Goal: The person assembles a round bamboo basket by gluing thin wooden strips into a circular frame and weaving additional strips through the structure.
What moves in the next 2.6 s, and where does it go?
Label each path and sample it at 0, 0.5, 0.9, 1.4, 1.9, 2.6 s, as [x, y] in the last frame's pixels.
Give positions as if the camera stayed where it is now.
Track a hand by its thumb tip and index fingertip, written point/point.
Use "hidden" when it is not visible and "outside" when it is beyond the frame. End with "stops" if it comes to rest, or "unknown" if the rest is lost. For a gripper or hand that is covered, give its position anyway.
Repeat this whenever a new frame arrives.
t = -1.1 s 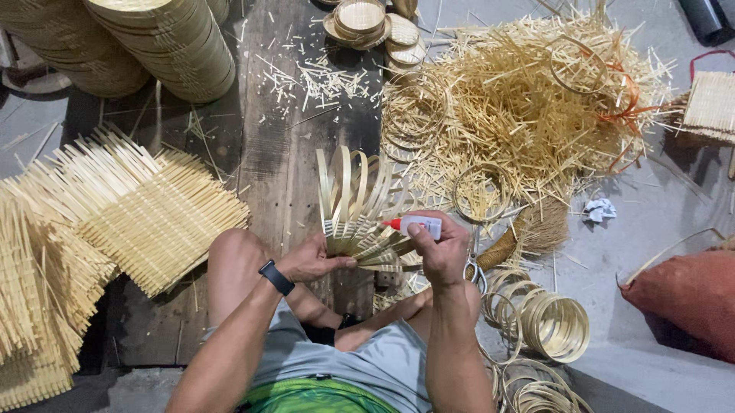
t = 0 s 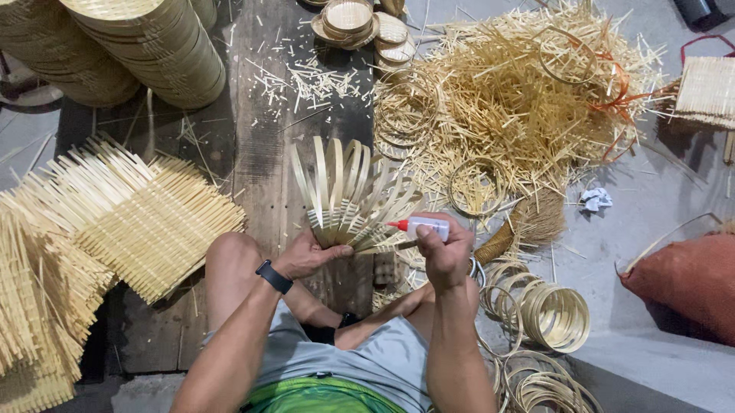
right hand: [425, 228]/[418, 221] [408, 231]/[408, 222] [412, 226]/[409, 218] [427, 226]/[422, 219] [416, 228]/[416, 218] [420, 229]/[418, 222]

